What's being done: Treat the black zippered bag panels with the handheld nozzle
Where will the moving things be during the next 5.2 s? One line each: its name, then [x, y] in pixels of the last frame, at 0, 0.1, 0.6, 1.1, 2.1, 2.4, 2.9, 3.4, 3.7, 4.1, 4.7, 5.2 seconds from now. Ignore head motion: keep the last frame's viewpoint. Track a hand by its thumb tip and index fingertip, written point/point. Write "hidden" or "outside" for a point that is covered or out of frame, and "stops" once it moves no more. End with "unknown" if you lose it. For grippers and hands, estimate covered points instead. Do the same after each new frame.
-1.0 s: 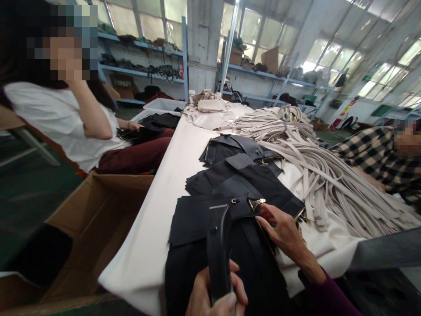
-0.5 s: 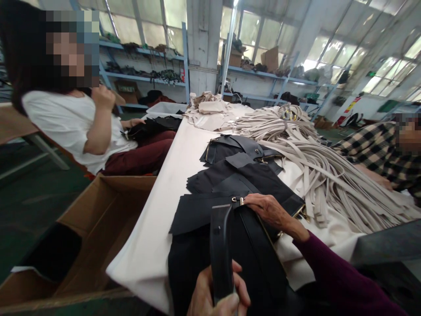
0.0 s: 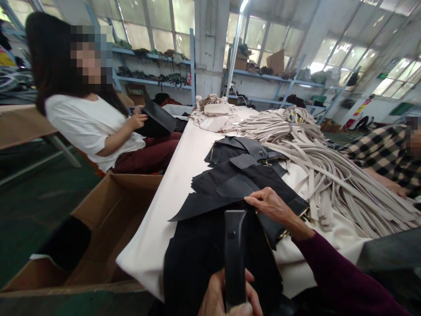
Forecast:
black handheld nozzle: [235, 252] [238, 253] [213, 245] [220, 240] [208, 238] [218, 244] [196, 233] [119, 265] [81, 281] [115, 280] [135, 270] [141, 256]
black zippered bag panel: [222, 246] [221, 247] [219, 250] [212, 245] [213, 250] [210, 249] [244, 191] [185, 92] [188, 203] [179, 208] [183, 201] [184, 196]
left hand: [254, 305]/[249, 278] [255, 306]/[250, 278] [235, 287]/[233, 266] [232, 269]/[235, 262] [221, 263]/[225, 256] [229, 276]/[232, 264] [214, 264]/[217, 252] [145, 277]/[152, 268] [110, 279]/[116, 276] [130, 289]/[137, 287] [145, 277]/[149, 277] [150, 265]/[151, 269]
right hand: [247, 197]/[260, 210] [247, 199]/[261, 213] [260, 227]/[257, 223] [239, 216]/[242, 218] [245, 222]/[239, 225] [240, 215]/[236, 219] [279, 135]/[282, 146] [207, 94]/[188, 113] [198, 237]/[180, 235] [192, 230]/[189, 235] [181, 222]/[180, 230] [190, 221]/[199, 230]

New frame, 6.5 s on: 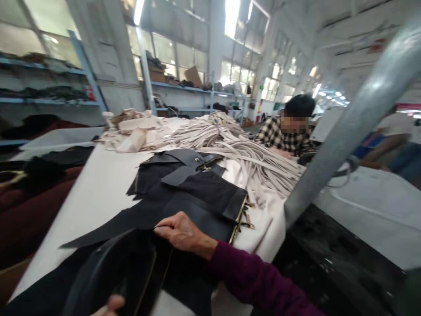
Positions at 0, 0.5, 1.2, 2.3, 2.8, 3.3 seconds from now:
black handheld nozzle: hidden hidden outside hidden outside [124, 310]
black zippered bag panel: [109, 263] [116, 284] [139, 297] [117, 164] stops
black zippered bag panel: [201, 197] [201, 197] [201, 197] [194, 210] [196, 205] [186, 213]
right hand: [157, 229]/[153, 237] [168, 226]/[163, 238] [165, 247]/[166, 244] [169, 203]/[170, 195] [220, 229]/[210, 229] [195, 214]/[214, 217]

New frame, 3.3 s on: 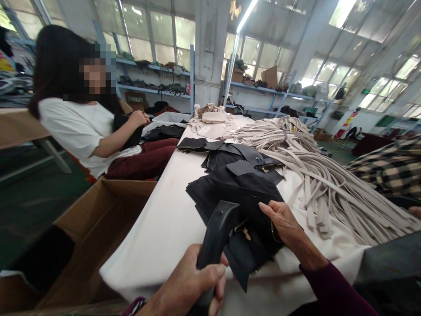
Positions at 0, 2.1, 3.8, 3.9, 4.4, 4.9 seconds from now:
black handheld nozzle: [216, 235] [218, 228] [211, 221] [216, 221] [210, 211] [212, 225]
black zippered bag panel: [247, 200] [255, 189] [243, 229] [241, 237] [242, 247] [244, 249]
left hand: [227, 262]/[225, 263] [229, 244]/[228, 252] [230, 248]/[222, 246] [232, 247]/[223, 244] [220, 227]/[221, 230] [217, 239]/[218, 241]
right hand: [260, 203]/[274, 215] [277, 201]/[279, 207] [247, 186]/[237, 181] [244, 192]/[234, 184] [248, 212]/[238, 204] [244, 212]/[232, 204]

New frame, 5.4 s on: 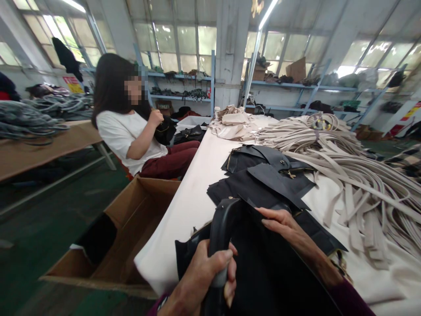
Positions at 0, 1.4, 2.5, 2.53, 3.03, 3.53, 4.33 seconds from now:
black handheld nozzle: [221, 230] [195, 244] [218, 234] [220, 237] [200, 234] [196, 243] [189, 247]
black zippered bag panel: [260, 259] [257, 220] [236, 247] [235, 246] [251, 243] [292, 231] [255, 214]
left hand: [228, 247]/[229, 250] [209, 265]/[211, 265] [235, 261]/[232, 258] [236, 265]/[232, 261] [218, 255]/[216, 253] [210, 257]/[211, 260] [201, 258]/[203, 263]
right hand: [264, 218]/[252, 209] [278, 173]/[278, 179] [266, 223]/[267, 234] [265, 222]/[267, 234] [286, 208]/[287, 215] [336, 194]/[335, 201] [250, 197]/[261, 180]

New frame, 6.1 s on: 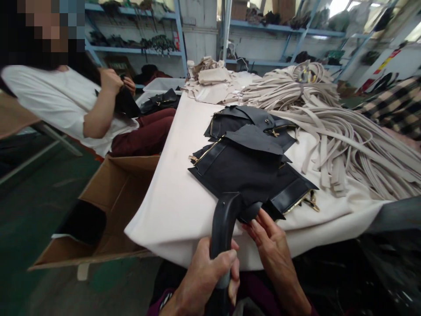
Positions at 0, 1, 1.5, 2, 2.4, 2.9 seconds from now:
black handheld nozzle: [223, 226] [244, 211] [256, 203] [218, 209] [241, 213] [252, 217]
black zippered bag panel: [240, 174] [241, 177] [229, 191] [222, 192] [218, 193] [216, 192]
right hand: [253, 218]/[250, 202] [290, 152]/[292, 166] [281, 170]/[276, 178] [285, 188]/[277, 187] [281, 200]/[281, 195] [280, 202]/[273, 200]

